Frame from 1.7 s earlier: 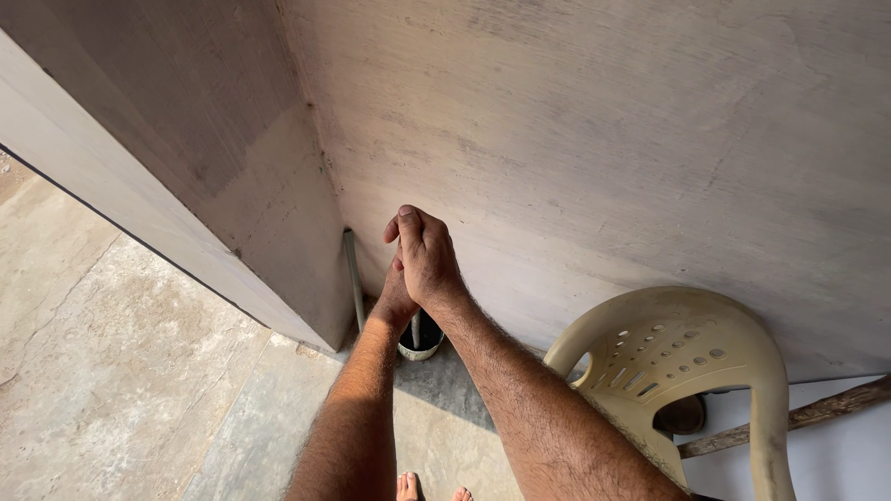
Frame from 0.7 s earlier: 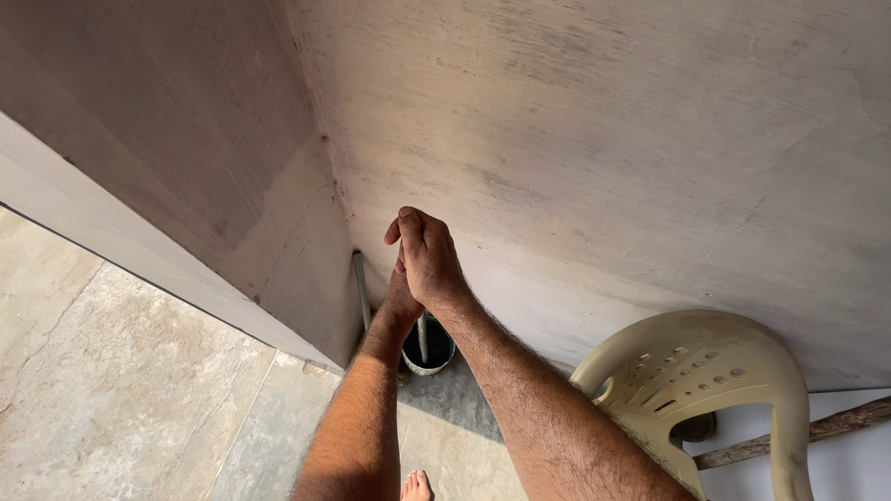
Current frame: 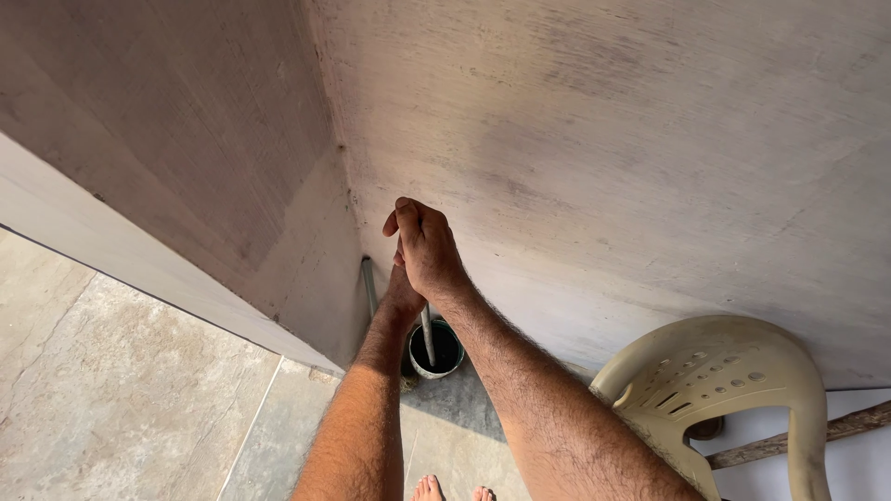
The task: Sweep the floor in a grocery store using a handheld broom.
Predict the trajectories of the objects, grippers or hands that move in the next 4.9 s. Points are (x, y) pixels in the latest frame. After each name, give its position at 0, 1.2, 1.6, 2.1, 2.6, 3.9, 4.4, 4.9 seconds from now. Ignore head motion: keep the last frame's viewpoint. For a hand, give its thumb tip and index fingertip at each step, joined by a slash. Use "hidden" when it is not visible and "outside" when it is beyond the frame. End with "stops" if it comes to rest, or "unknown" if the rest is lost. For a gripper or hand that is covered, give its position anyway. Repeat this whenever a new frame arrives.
metal mop pole with black grip: (426, 319) (420, 299) (414, 291) (421, 292) (433, 304) (423, 306) (412, 309) (407, 328)
left hand: (443, 254)/(440, 247) (428, 238)/(424, 234) (419, 231)/(415, 226) (428, 231)/(426, 228) (444, 241)/(439, 237) (443, 247)/(438, 241) (428, 248)/(424, 242) (420, 253)/(416, 248)
right hand: (402, 200)/(390, 238) (384, 181)/(374, 219) (373, 173)/(364, 209) (386, 175)/(379, 215) (409, 190)/(399, 226) (403, 188)/(391, 225) (381, 188)/(372, 228) (358, 200)/(351, 239)

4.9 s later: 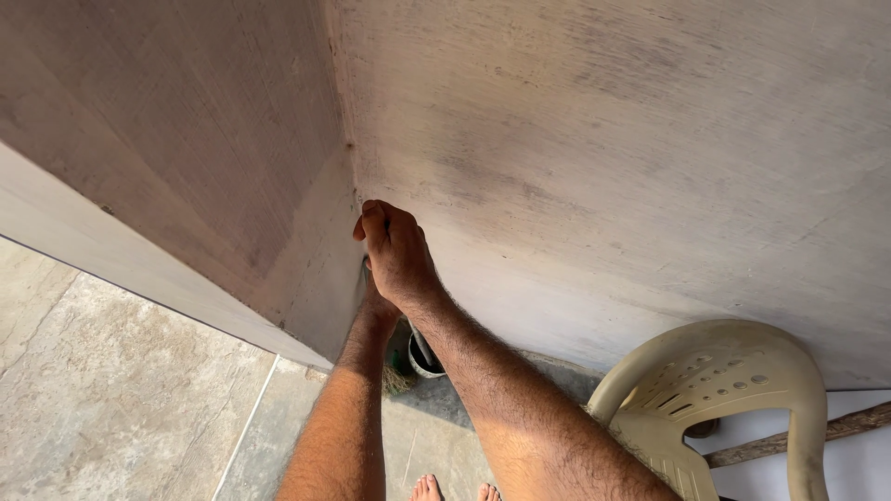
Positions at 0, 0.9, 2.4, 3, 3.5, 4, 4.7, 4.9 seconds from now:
metal mop pole with black grip: (416, 334) (433, 337) (433, 331) (432, 331) (435, 323) (429, 321) stops
left hand: (427, 255)/(422, 250) (451, 272)/(433, 248) (444, 269)/(426, 250) (446, 273)/(421, 249) (442, 267)/(431, 257) (438, 264)/(423, 252) stops
right hand: (370, 203)/(362, 243) (415, 217)/(403, 256) (414, 212)/(404, 249) (409, 212)/(399, 250) (413, 202)/(404, 240) (404, 196)/(393, 236) stops

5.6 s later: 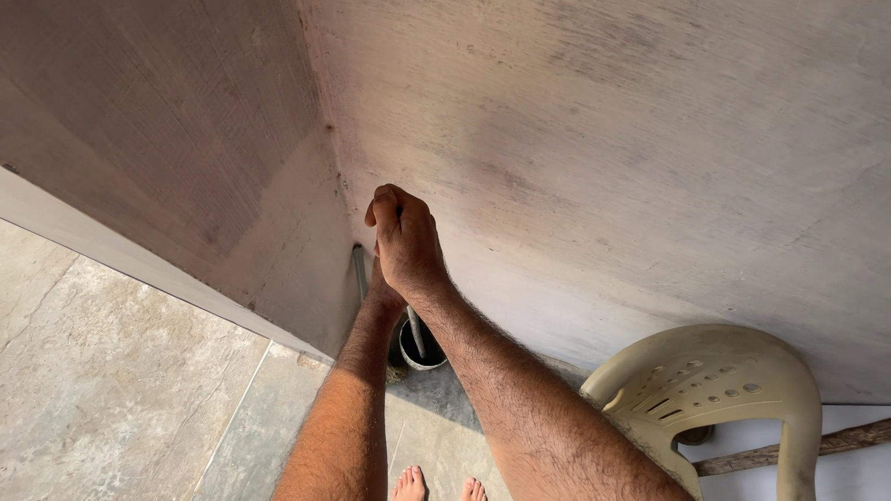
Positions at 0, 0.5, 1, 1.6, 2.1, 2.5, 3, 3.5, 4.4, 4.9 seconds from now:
metal mop pole with black grip: (412, 317) (414, 319) (407, 317) (407, 310) (402, 303) (401, 304) (403, 304) (400, 299) (381, 278) (378, 263)
left hand: (429, 249)/(421, 239) (435, 249)/(424, 240) (421, 248)/(413, 239) (427, 242)/(418, 233) (425, 238)/(416, 232) (423, 240)/(416, 229) (425, 239)/(416, 228) (421, 235)/(412, 225) (394, 214)/(385, 206) (394, 194)/(384, 182)
right hand: (383, 193)/(373, 230) (387, 196)/(377, 230) (371, 196)/(363, 229) (376, 183)/(365, 219) (368, 170)/(362, 205) (366, 175)/(359, 207) (368, 173)/(361, 208) (362, 169)/(356, 204) (330, 147)/(325, 183) (327, 130)/(324, 164)

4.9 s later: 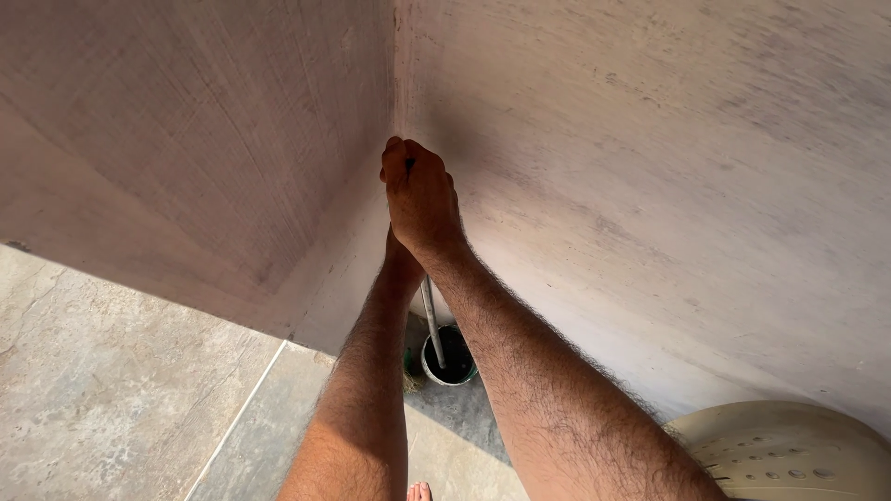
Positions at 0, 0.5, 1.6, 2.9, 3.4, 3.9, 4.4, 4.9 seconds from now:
metal mop pole with black grip: (427, 289) (433, 278) (427, 308) (416, 301) (411, 291) (416, 274) (413, 269) (421, 265)
left hand: (450, 210)/(439, 194) (459, 203)/(448, 191) (452, 230)/(443, 216) (438, 227)/(423, 207) (434, 220)/(418, 198) (438, 203)/(429, 198) (422, 185)/(425, 191) (426, 181)/(431, 198)
right hand: (396, 140)/(385, 177) (406, 156)/(412, 173) (390, 196)/(413, 198) (367, 190)/(396, 191) (365, 180)/(388, 183) (372, 168)/(401, 170) (371, 174)/(401, 168) (383, 179)/(412, 171)

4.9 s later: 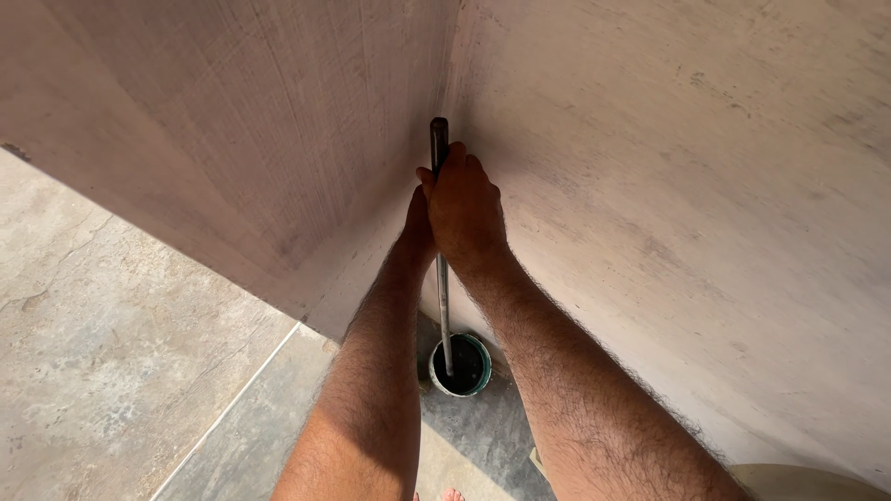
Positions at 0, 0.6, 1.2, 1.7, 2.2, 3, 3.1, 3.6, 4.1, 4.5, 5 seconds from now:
metal mop pole with black grip: (443, 266) (450, 268) (452, 259) (455, 355) (461, 385) (459, 381) (462, 381) (463, 382) (467, 393) (470, 417) (485, 441)
left hand: (460, 181)/(462, 198) (454, 218)/(456, 197) (443, 124)/(453, 151) (484, 232)/(475, 220) (528, 274)/(513, 268) (521, 282)/(513, 270) (519, 280)/(508, 266) (515, 291)/(499, 270) (513, 302)/(497, 275) (508, 317)/(495, 295) (521, 331)/(510, 310)
right hand: (417, 170)/(448, 166) (440, 183)/(464, 176) (456, 132)/(472, 129) (468, 171)/(452, 177) (494, 217)/(462, 230) (494, 226)/(478, 273) (490, 225)/(475, 273) (484, 231)/(472, 277) (484, 250)/(472, 298) (478, 279)/(466, 327) (510, 304)/(494, 350)

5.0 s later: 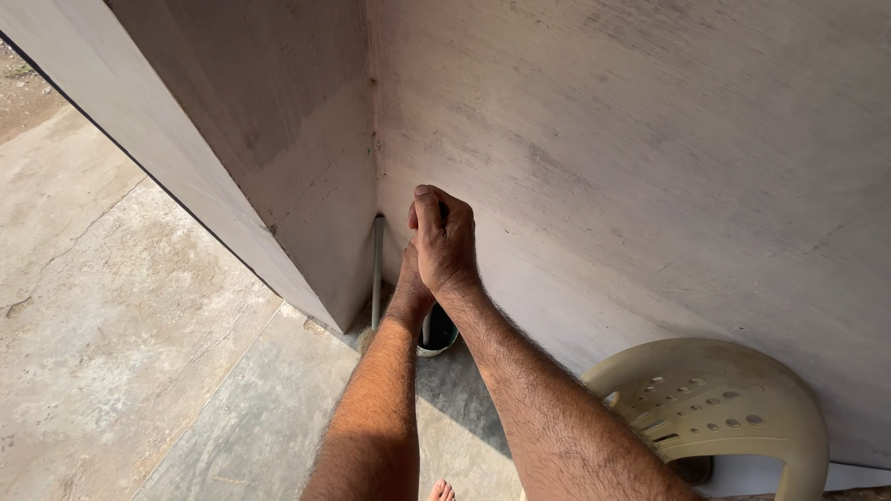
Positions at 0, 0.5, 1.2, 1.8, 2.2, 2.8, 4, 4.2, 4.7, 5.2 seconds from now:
metal mop pole with black grip: (426, 324) (420, 325) (410, 320) (405, 323) (407, 325) (409, 322) (415, 314) (415, 316) (412, 301) (413, 274)
left hand: (457, 250)/(448, 236) (463, 253)/(452, 239) (453, 246)/(444, 233) (449, 249)/(442, 239) (452, 252)/(444, 242) (446, 250)/(438, 242) (445, 238)/(434, 225) (446, 241)/(432, 228) (449, 227)/(434, 212) (454, 204)/(456, 207)
right hand: (420, 188)/(416, 229) (418, 184)/(414, 225) (406, 180)/(401, 221) (400, 182)/(396, 222) (406, 185)/(401, 225) (405, 179)/(399, 219) (396, 172)/(395, 215) (400, 171)/(397, 210) (403, 148)/(400, 187) (396, 138)/(416, 117)

